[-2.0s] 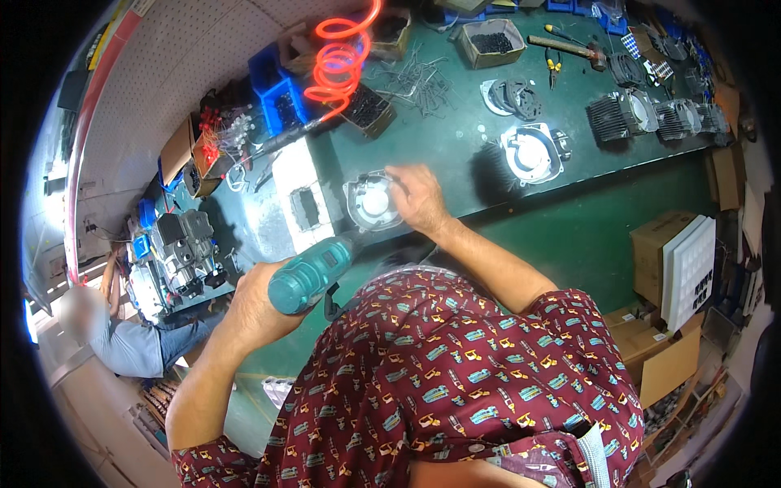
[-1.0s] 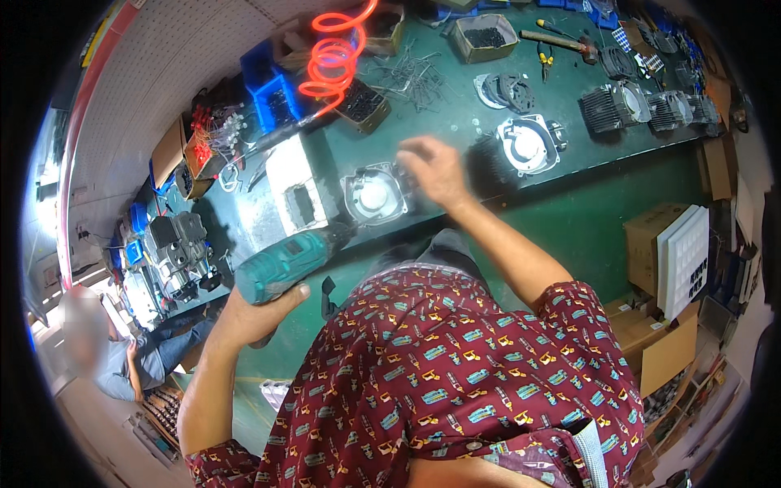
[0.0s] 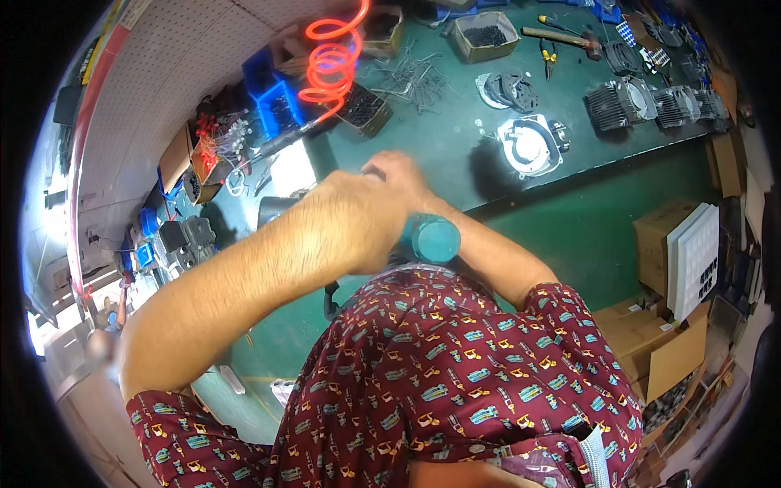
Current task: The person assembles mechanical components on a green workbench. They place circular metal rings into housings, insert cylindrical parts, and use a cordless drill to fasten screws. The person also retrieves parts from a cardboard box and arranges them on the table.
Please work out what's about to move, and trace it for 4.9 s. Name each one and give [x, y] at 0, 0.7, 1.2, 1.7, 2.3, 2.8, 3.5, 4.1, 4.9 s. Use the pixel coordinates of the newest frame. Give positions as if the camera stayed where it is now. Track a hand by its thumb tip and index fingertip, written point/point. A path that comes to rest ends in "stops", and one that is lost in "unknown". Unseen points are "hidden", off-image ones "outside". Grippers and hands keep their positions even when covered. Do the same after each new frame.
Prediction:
teal cordless drill: [427, 239] [305, 281] [291, 279] [278, 275] [281, 277] [273, 278] [287, 294] [322, 271] [331, 273]
left hand: [366, 242]/[357, 230] [298, 296]/[302, 270] [294, 299]/[292, 279] [299, 295]/[295, 273] [306, 296]/[301, 270] [300, 299]/[298, 279] [304, 317]/[293, 301] [314, 298]/[311, 275] [326, 301]/[317, 282]
right hand: [369, 176]/[368, 171] [389, 173]/[390, 166] [385, 168]/[384, 160] [413, 161]/[412, 149] [408, 166]/[406, 155] [406, 174]/[402, 169] [391, 186]/[390, 163] [396, 181]/[389, 166] [392, 187]/[386, 170]

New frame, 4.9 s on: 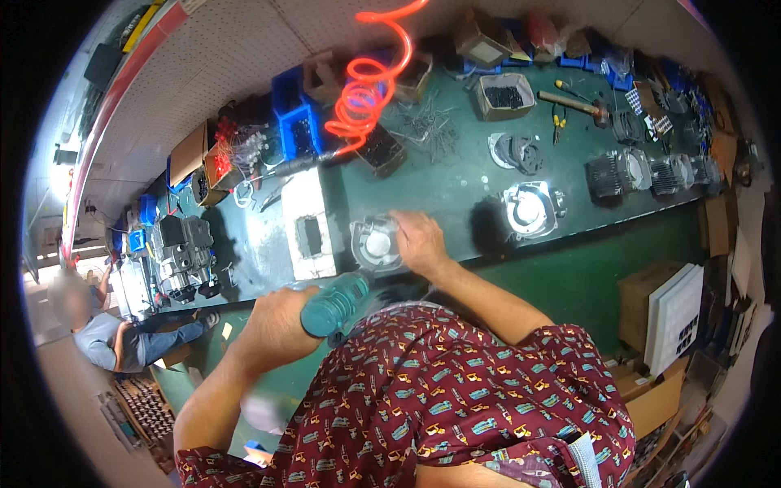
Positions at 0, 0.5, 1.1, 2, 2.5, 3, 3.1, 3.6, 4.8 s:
teal cordless drill: [337, 304] [302, 322] [287, 340] [286, 298] [283, 300] [273, 298] [274, 295] [303, 295] [375, 250]
left hand: [329, 330]/[321, 311] [306, 340]/[294, 320] [306, 354]/[297, 344] [307, 324]/[308, 300] [304, 325]/[306, 302] [292, 323]/[294, 301] [294, 321]/[296, 300] [319, 318]/[320, 298] [359, 282]/[358, 259]
right hand: [399, 231]/[395, 214] [387, 199]/[381, 189] [374, 189]/[374, 187] [434, 236]/[434, 219] [433, 237]/[430, 221] [422, 230]/[420, 216] [430, 221]/[429, 206] [417, 229]/[413, 213] [413, 221]/[408, 212]

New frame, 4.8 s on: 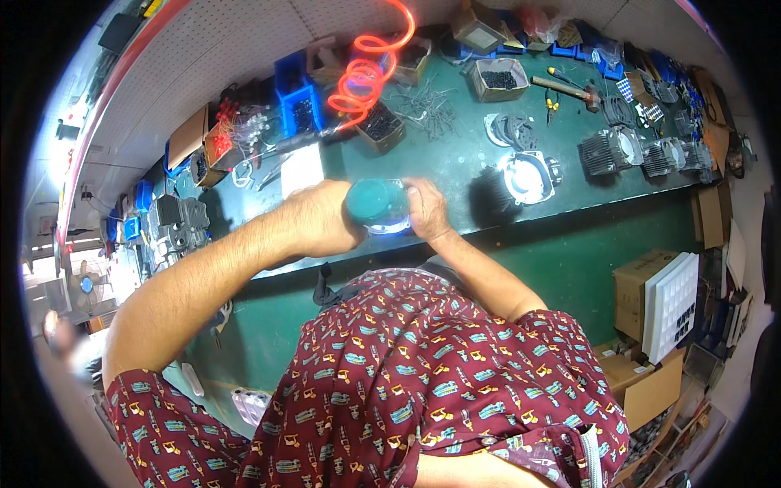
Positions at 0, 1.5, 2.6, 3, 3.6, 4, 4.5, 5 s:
teal cordless drill: [377, 204] [335, 179] [343, 158] [301, 165] [271, 229] [272, 240] [275, 243] [277, 254]
left hand: [361, 235]/[360, 214] [320, 207]/[327, 187] [328, 192]/[344, 164] [304, 206]/[313, 169] [286, 256]/[285, 231] [289, 263]/[288, 243] [293, 260]/[291, 251] [299, 265]/[294, 257]
right hand: [412, 190]/[407, 182] [402, 202]/[405, 184] [406, 200]/[406, 183] [405, 203]/[408, 183] [400, 196]/[401, 193] [406, 199]/[401, 193] [395, 161]/[394, 154] [424, 104]/[425, 102]

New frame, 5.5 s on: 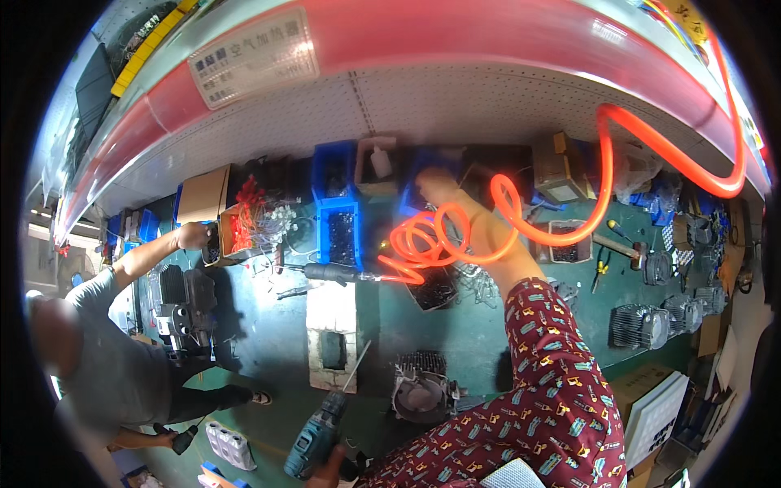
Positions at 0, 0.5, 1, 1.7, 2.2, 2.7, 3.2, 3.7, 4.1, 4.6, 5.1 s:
teal cordless drill: [316, 437] [315, 438] [296, 428] [309, 438] [296, 427] [320, 415] [385, 396] [385, 398] [386, 389] [330, 427] [308, 433]
left hand: [338, 449]/[331, 437] [340, 450]/[331, 435] [322, 440]/[317, 424] [326, 460]/[328, 437] [316, 445]/[318, 430] [338, 433]/[337, 413] [380, 426]/[386, 398] [374, 419]/[376, 398] [371, 418]/[383, 390] [342, 455]/[342, 426] [330, 452]/[326, 437]
right hand: [427, 188]/[428, 186] [424, 191]/[424, 188] [534, 215]/[536, 209] [451, 416]/[445, 408] [450, 383]/[452, 363] [435, 381]/[446, 358] [436, 381]/[443, 358] [435, 381]/[441, 358] [436, 378]/[443, 356] [440, 377]/[446, 357] [433, 361]/[432, 354]

